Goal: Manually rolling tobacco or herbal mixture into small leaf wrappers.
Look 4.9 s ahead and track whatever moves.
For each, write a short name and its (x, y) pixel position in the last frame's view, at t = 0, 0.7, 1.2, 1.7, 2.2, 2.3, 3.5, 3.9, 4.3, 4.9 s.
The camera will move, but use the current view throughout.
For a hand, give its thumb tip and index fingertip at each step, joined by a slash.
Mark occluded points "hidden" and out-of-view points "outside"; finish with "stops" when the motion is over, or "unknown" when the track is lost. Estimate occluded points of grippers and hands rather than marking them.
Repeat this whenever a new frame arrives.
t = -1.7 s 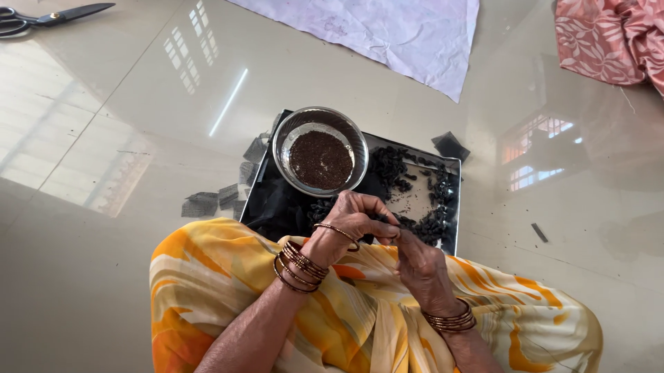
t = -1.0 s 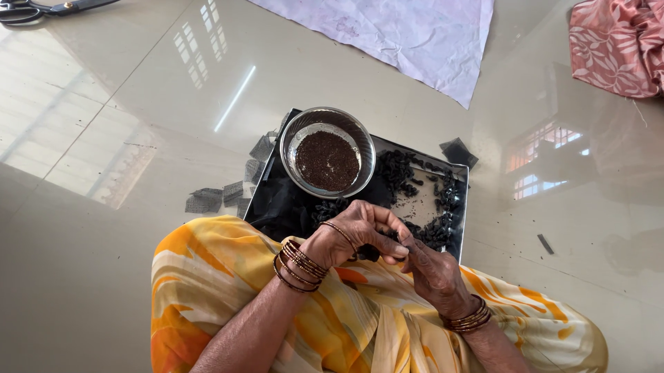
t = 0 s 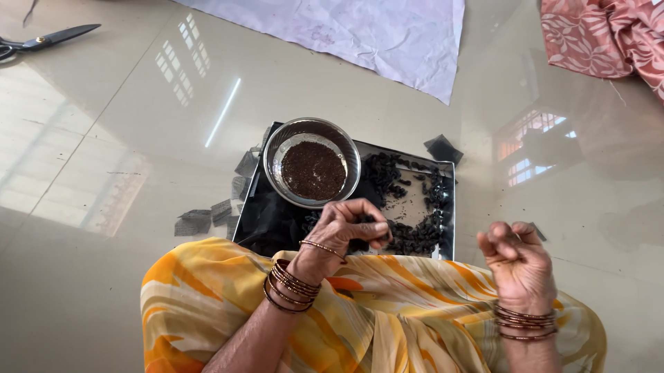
strung bunch of small black rolls: (363, 234) (363, 255) (359, 235) (366, 237) (369, 241) (365, 240) (370, 242) stops
small black rolled wrapper: hidden hidden (407, 187) (407, 215) (398, 223) (393, 220) (398, 223) (404, 226) (393, 228) (402, 227)
left hand: (384, 225)/(382, 227) (388, 241)/(392, 242) (386, 228)/(382, 227) (389, 228)/(386, 226) (395, 233)/(392, 231) (390, 225)/(387, 226) (395, 230)/(393, 226) (399, 229)/(395, 230) (392, 224)/(382, 225) (396, 225)/(389, 227)
right hand: (506, 237)/(516, 228) (629, 269)/(612, 266) (414, 189)/(409, 182) (424, 221)/(420, 213) (417, 233)/(413, 226) (407, 234)/(405, 224) (406, 235)/(399, 234) (409, 238)/(400, 239) (393, 236)/(400, 225) (410, 236)/(400, 239)

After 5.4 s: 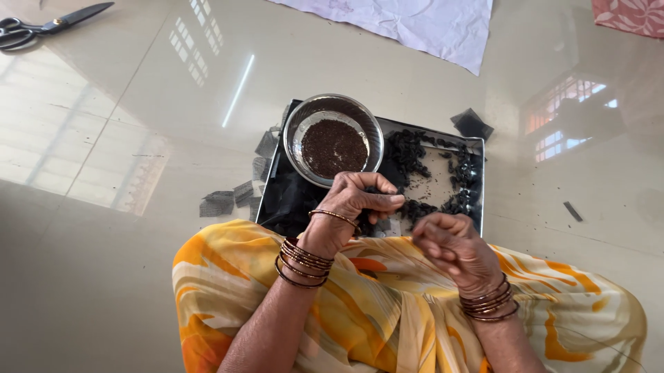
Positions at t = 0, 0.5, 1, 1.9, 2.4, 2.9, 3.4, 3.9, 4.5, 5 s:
strung bunch of small black rolls: (369, 213) (373, 212) (389, 236) (388, 228) (392, 240) (398, 238) (387, 228) (368, 217) (376, 222) (382, 231)
left hand: (401, 200)/(392, 203) (401, 196)/(393, 199) (418, 226)/(415, 222) (416, 222)/(410, 217) (423, 235)/(420, 226) (423, 227)/(426, 221) (408, 214)/(406, 211) (394, 206)/(390, 204) (404, 209)/(400, 203) (407, 222)/(401, 211)
right hand: (429, 227)/(414, 233) (444, 208)/(429, 215) (425, 244)/(408, 242) (447, 227)/(441, 193) (447, 242)/(420, 212) (457, 259)/(427, 234) (576, 228)/(588, 223) (590, 233)/(594, 219) (483, 209)/(467, 185) (435, 241)/(409, 206)

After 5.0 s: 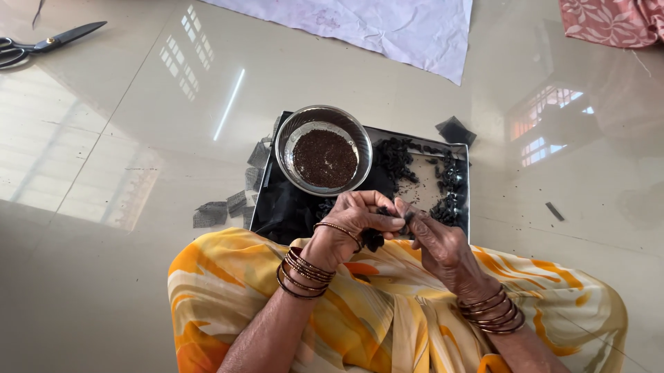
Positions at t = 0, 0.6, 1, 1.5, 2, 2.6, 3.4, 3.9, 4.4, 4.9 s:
strung bunch of small black rolls: (376, 232) (383, 235) (384, 239) (388, 242) (386, 234) (377, 240) (375, 248) (382, 238) (374, 238) (372, 233)
small black rolled wrapper: hidden hidden hidden hidden hidden hidden hidden (416, 192) (425, 194) (429, 199)
left hand: (399, 223)/(393, 213) (401, 223)/(403, 217) (406, 224)/(406, 221) (409, 227)/(411, 221) (404, 217)/(401, 212) (398, 223)/(394, 221) (401, 229)/(404, 229) (411, 227)/(404, 220) (400, 216)/(399, 220) (399, 218)/(394, 215)
right hand: (427, 241)/(401, 207) (436, 249)/(408, 223) (424, 244)/(418, 218) (419, 241)/(422, 221) (461, 228)/(454, 209) (539, 221)/(533, 210) (573, 208)/(563, 213) (426, 192)/(423, 191) (425, 194)/(431, 193) (442, 209)/(440, 198)

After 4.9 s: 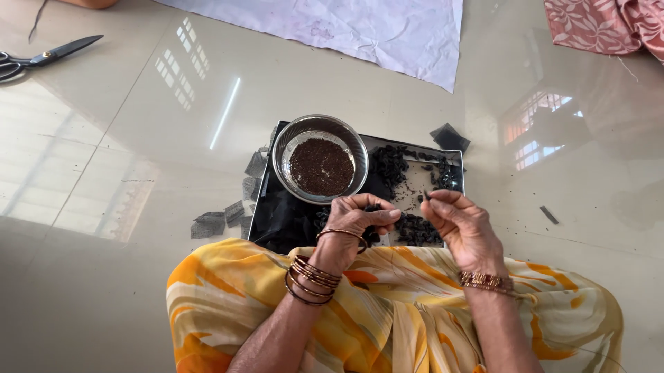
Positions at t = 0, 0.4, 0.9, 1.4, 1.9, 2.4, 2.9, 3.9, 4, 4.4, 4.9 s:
strung bunch of small black rolls: (371, 228) (373, 223) (387, 228) (379, 225) (375, 225) (371, 222) (373, 232) (384, 243) (383, 245) (384, 247) (390, 265)
small black rolled wrapper: (425, 196) (407, 201) (409, 213) hidden hidden hidden hidden hidden hidden hidden hidden
left hand: (397, 213)/(392, 210) (402, 210)/(403, 202) (403, 211)/(399, 213) (405, 213)/(400, 216) (395, 207)/(391, 207) (395, 201)/(390, 204) (402, 219)/(397, 220) (412, 238)/(408, 238) (410, 239)/(406, 239) (410, 241)/(402, 236) (415, 260)/(415, 254)
right hand: (438, 204)/(436, 195) (425, 207)/(422, 202) (412, 223)/(417, 214) (417, 222)/(408, 223) (424, 233)/(409, 237) (435, 243)/(420, 246) (459, 225)/(448, 227) (444, 248)/(436, 257) (461, 253)/(452, 262) (434, 263)/(414, 222) (436, 265)/(417, 235)

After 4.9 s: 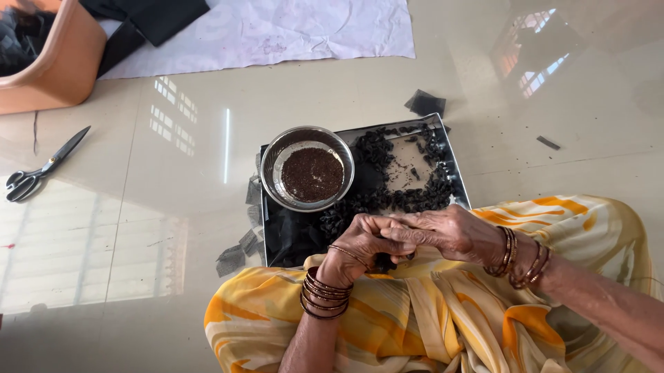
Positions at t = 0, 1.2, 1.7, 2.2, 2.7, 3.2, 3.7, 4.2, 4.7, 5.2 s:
strung bunch of small black rolls: (383, 257) (360, 240) (358, 233) (362, 238) (360, 235) (366, 237) (365, 230) (353, 242) (344, 249) (347, 246)
left hand: (406, 244)/(406, 237) (377, 225)/(374, 224) (377, 215)/(375, 214) (383, 224)/(380, 222) (379, 218)/(375, 215) (385, 222)/(381, 213) (373, 209)/(376, 206) (374, 228)/(371, 227) (363, 231)/(360, 231) (370, 229)/(373, 225)
right hand: (429, 242)/(393, 223) (535, 182)/(528, 164) (430, 180)/(411, 194) (426, 196)/(416, 207) (409, 205)/(391, 177) (423, 228)/(381, 205) (421, 233)/(392, 219) (473, 176)/(471, 170) (490, 181)/(480, 180) (413, 168)/(411, 167)

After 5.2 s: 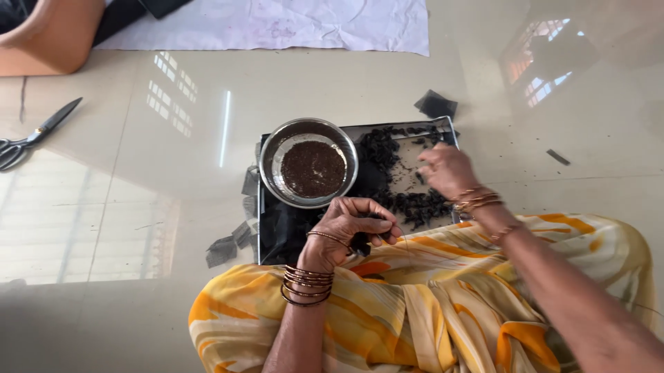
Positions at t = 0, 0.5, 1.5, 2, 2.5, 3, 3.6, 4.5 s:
strung bunch of small black rolls: (362, 238) (364, 229) (372, 227) (372, 225) (369, 227) (366, 227) (364, 223) (374, 231)
small black rolled wrapper: (419, 177) (407, 166) (397, 208) (405, 206) hidden hidden hidden hidden
left hand: (388, 223)/(391, 219) (393, 218)/(388, 216) (390, 199)/(383, 204) (401, 211)/(394, 214) (395, 211)/(389, 214) (385, 204)/(379, 206) (387, 204)/(382, 204) (396, 215)/(393, 215)
right hand: (427, 164)/(425, 164) (415, 171)/(412, 167) (396, 213)/(401, 199) (414, 214)/(407, 220) (406, 222)/(395, 214) (417, 223)/(409, 228) (425, 192)/(410, 195) (459, 218)/(449, 223)

